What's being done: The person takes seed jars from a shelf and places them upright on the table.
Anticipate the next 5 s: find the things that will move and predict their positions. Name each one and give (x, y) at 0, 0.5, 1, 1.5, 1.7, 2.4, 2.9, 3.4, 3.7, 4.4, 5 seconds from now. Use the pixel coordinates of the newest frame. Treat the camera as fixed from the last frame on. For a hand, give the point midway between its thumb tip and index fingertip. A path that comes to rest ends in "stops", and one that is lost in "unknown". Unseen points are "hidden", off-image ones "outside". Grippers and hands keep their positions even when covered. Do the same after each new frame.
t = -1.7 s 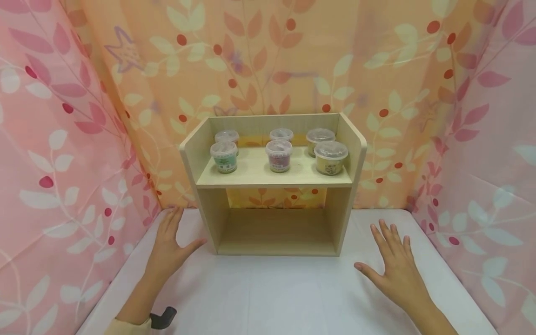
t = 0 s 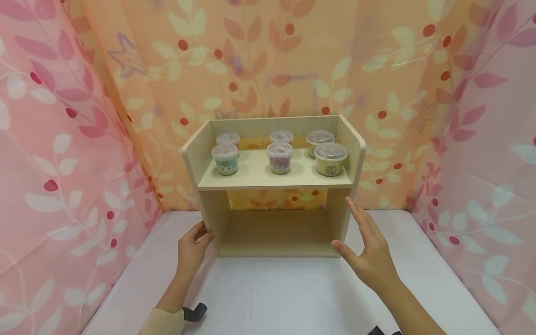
small seed jar with purple label: (280, 157) (280, 157) (280, 157) (280, 157) (280, 157) (279, 157) (279, 157) (280, 159) (280, 163) (287, 182) (284, 208)
right hand: (340, 225) (318, 199) (297, 175) (287, 160) (285, 157) (282, 150) (280, 148) (282, 149) (281, 154) (290, 175) (287, 204)

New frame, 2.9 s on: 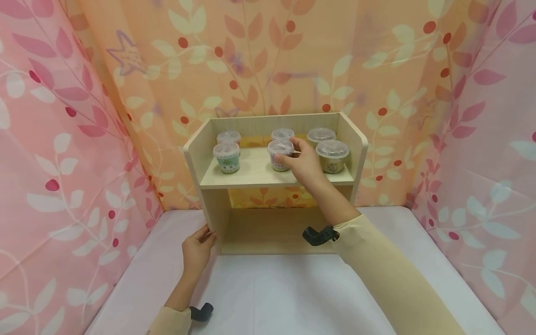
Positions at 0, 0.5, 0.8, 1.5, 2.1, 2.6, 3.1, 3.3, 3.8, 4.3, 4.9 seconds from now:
small seed jar with purple label: (281, 155) (282, 157) (282, 161) (290, 179) (287, 205) (289, 223) (289, 231) (289, 232) (288, 235) (287, 240) (285, 248)
right hand: (282, 146) (283, 147) (283, 152) (293, 173) (290, 201) (291, 221) (291, 229) (290, 231) (290, 234) (288, 239) (286, 246)

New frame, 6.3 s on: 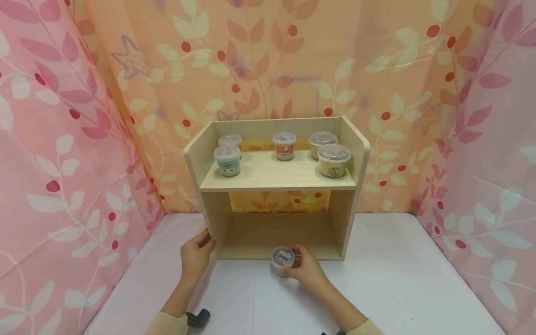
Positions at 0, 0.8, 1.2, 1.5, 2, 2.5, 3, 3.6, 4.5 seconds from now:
right hand: (284, 261) (287, 252) (287, 243) (285, 237) (288, 210) (284, 170) (283, 146) (282, 137) (284, 139)

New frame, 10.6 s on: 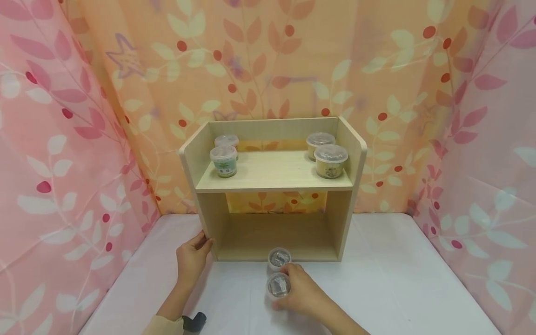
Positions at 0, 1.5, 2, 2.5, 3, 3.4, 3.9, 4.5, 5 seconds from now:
right hand: (276, 291) (318, 229) (339, 188) (340, 164) (336, 154) (334, 154) (332, 154) (330, 151) (326, 152)

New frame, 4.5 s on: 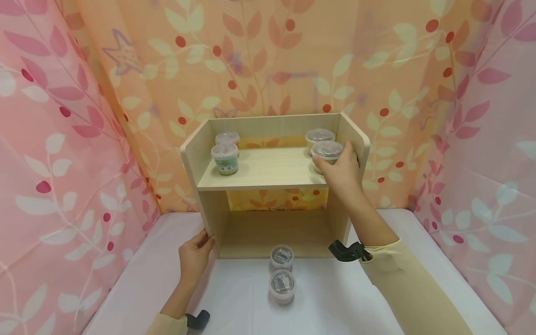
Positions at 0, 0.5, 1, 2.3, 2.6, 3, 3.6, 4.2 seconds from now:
wide seed jar with yellow label: (327, 157) (325, 158) (323, 160) (327, 203) (325, 222) (324, 237) (323, 251) (320, 260)
right hand: (333, 148) (329, 149) (325, 151) (327, 198) (325, 217) (322, 232) (320, 249) (318, 258)

